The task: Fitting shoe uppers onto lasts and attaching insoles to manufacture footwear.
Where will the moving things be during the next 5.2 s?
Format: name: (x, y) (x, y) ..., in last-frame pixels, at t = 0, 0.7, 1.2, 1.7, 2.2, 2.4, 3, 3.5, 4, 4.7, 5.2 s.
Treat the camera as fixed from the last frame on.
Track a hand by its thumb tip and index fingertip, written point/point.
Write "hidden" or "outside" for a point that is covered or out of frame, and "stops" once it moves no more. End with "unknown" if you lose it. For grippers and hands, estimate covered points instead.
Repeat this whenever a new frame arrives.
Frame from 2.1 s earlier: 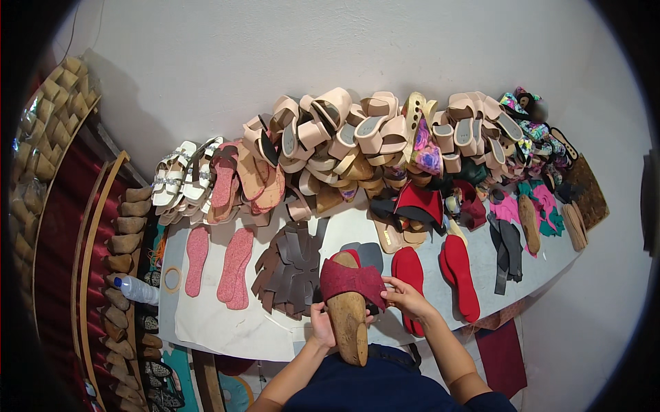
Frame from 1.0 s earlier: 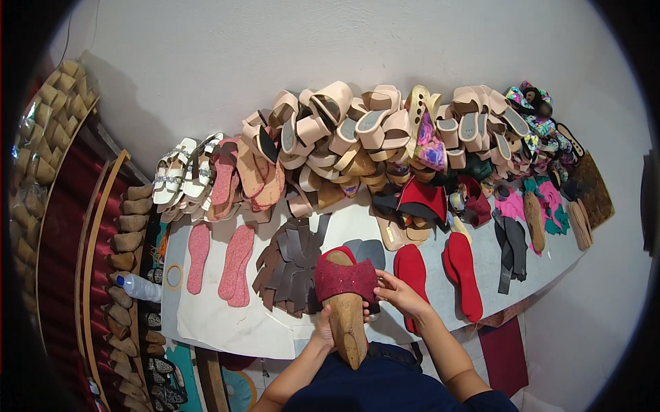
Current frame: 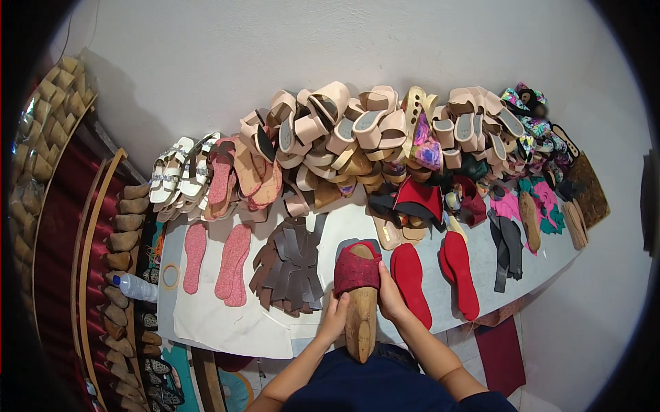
wooden shoe last: (360, 306) (360, 309) (358, 309) (354, 309) (354, 308) (351, 309) (346, 312) (345, 311) (354, 309) (361, 308) (353, 311)
maroon sandal upper: (357, 272) (352, 277) (350, 282) (348, 281) (349, 280) (344, 282) (340, 283) (339, 282) (344, 285) (354, 280) (347, 282)
red insole: (365, 245) (365, 247) (358, 248) (356, 247) (355, 248) (351, 249) (344, 253) (338, 253) (347, 251) stops
left hand: (344, 293)/(343, 284) (328, 280)/(333, 274) (328, 288)/(332, 282) (331, 271)/(346, 269) (324, 268)/(330, 265) (318, 273)/(327, 275) (332, 277)/(334, 271) (327, 276)/(330, 270) (316, 276)/(324, 271) (338, 315)/(334, 289) (334, 315)/(325, 291)
right hand: (382, 262)/(365, 263) (382, 263)/(358, 263) (376, 264)/(356, 265) (371, 265)/(354, 266) (371, 265)/(355, 267) (366, 265)/(352, 268) (356, 271)/(350, 272) (352, 299)/(358, 266) (367, 278)/(357, 270) (376, 276)/(365, 268) (369, 279)/(361, 270)

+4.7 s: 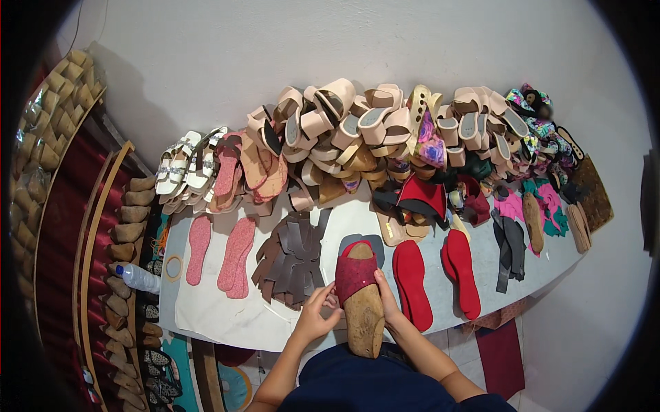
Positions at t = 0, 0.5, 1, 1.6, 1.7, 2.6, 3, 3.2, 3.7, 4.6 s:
wooden shoe last: (362, 303) (354, 306) (359, 306) (364, 304) (363, 304) (352, 305) (350, 305) (350, 305) (350, 304) (345, 294)
maroon sandal upper: (356, 275) (349, 277) (351, 279) (357, 276) (357, 276) (340, 283) (341, 283) (342, 282) (340, 281) (282, 254)
red insole: (354, 245) (351, 246) (355, 244) (359, 244) (358, 244) (344, 247) (344, 247) (345, 245) (341, 246) (299, 274)
left hand: (339, 310)/(335, 282) (334, 310)/(327, 285) (334, 310)/(328, 290) (337, 300)/(337, 293) (344, 295)/(338, 294) (316, 268)/(327, 265) (318, 268)/(328, 267) (319, 268)/(330, 267) (315, 258)/(341, 254) (258, 246)/(284, 236)
right hand: (377, 271)/(367, 264) (370, 274)/(363, 265) (373, 275)/(358, 270) (376, 275)/(361, 273) (375, 275)/(360, 273) (363, 277)/(352, 265) (363, 276)/(352, 266) (364, 275)/(351, 266) (359, 273)/(348, 272) (365, 320)/(359, 285)

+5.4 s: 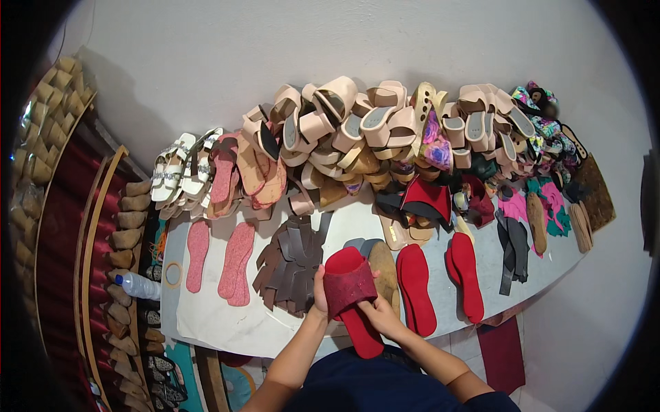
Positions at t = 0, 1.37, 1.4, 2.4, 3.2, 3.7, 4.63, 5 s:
maroon sandal upper: (349, 287) (361, 266) (361, 266) (362, 292) (362, 274) (359, 271) (335, 280) (335, 278)
red insole: (357, 314) (362, 298) (362, 298) (369, 317) (366, 306) (362, 302) (337, 291) (343, 290)
left hand: (318, 262)/(362, 260) (346, 299)/(341, 285) (346, 299)/(343, 286) (327, 284)/(341, 271) (363, 296)/(348, 271) (351, 285)/(337, 259) (337, 280)/(340, 275) (343, 299)/(348, 292)
right hand: (357, 302)/(358, 284) (371, 283)/(363, 279) (371, 283)/(363, 279) (372, 297)/(361, 284) (367, 287)/(360, 275) (368, 283)/(362, 271) (351, 304)/(351, 284) (359, 303)/(353, 287)

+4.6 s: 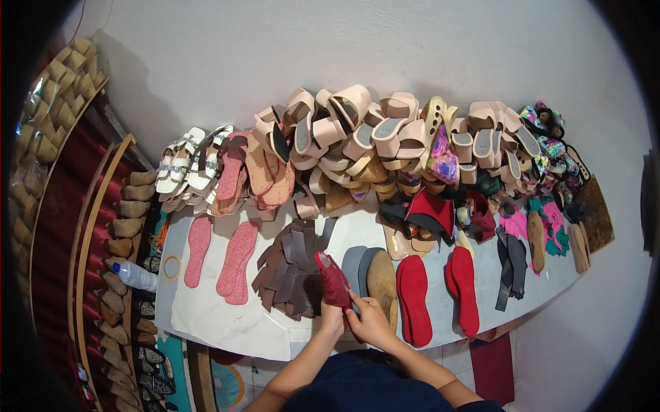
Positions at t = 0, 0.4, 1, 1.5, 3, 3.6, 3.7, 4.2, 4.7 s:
wooden shoe last: (383, 287) (383, 287) (383, 287) (383, 287) (385, 293) (400, 290) (412, 284) (423, 293) (420, 295)
maroon sandal upper: (335, 285) (336, 283) (352, 305) (350, 303) (310, 270) (307, 275) (309, 274) (319, 278) (387, 280)
red insole: (337, 297) (343, 296) (347, 312) (343, 326) (316, 294) (311, 299) (313, 298) (322, 301) (384, 303)
left hand: (337, 286)/(340, 281) (342, 305)/(347, 298) (371, 328)/(360, 299) (330, 296)/(365, 305) (279, 280)/(321, 277) (306, 289)/(318, 287) (302, 288)/(318, 288) (316, 294)/(328, 291) (382, 296)/(392, 293)
right hand: (351, 310)/(351, 291) (358, 309)/(353, 294) (338, 255)/(346, 235) (353, 269)/(357, 254) (385, 292)/(381, 274) (407, 288)/(396, 278) (417, 281)/(406, 272) (427, 288)/(415, 282) (434, 287)/(428, 280)

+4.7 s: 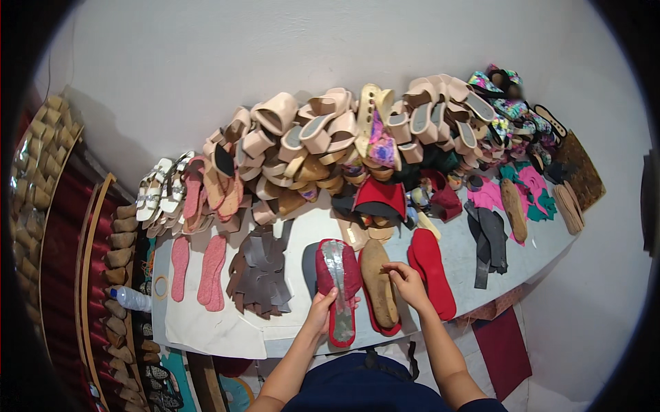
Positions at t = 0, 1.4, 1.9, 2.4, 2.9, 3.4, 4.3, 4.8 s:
maroon sandal upper: (338, 272) hidden (442, 234) (440, 236) (442, 234) (444, 229) (452, 231) (460, 233)
red insole: (339, 295) hidden (448, 257) (445, 257) (448, 256) (450, 250) (458, 255) (466, 260)
black rubber outsole: (492, 238) (501, 233) (470, 250) stops
right hand: (391, 273)/(385, 267) (489, 248)/(485, 238) (466, 257)/(466, 244) (502, 234)/(500, 240) (494, 246)/(493, 242) (485, 234)/(499, 225) (486, 225)/(484, 213) (491, 223)/(490, 208)

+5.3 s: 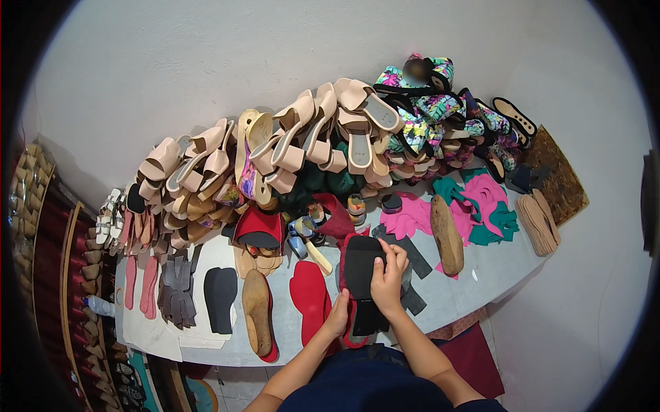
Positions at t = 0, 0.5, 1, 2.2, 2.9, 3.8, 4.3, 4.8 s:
maroon sandal upper: (343, 268) (346, 269) (356, 277) (353, 274) (357, 272) (367, 268) (372, 271) (373, 270)
red insole: (351, 303) (351, 299) (356, 298) (353, 299) (357, 295) stops
black rubber outsole: (364, 282) (363, 277) (376, 288) (372, 284) (373, 288) (383, 283) (384, 283) (379, 292)
left hand: (343, 288)/(357, 279) (371, 300)/(365, 276) (377, 310)/(375, 284) (361, 320)/(381, 300) (375, 300)/(379, 298) (376, 325)/(377, 294) (367, 325)/(368, 290) (360, 311)/(359, 292)
right hand: (379, 260)/(383, 242) (378, 257)/(383, 238) (364, 220)/(371, 239) (376, 216)/(368, 240) (371, 234)/(374, 237) (382, 219)/(381, 239) (404, 210)/(383, 238) (407, 215)/(387, 237)

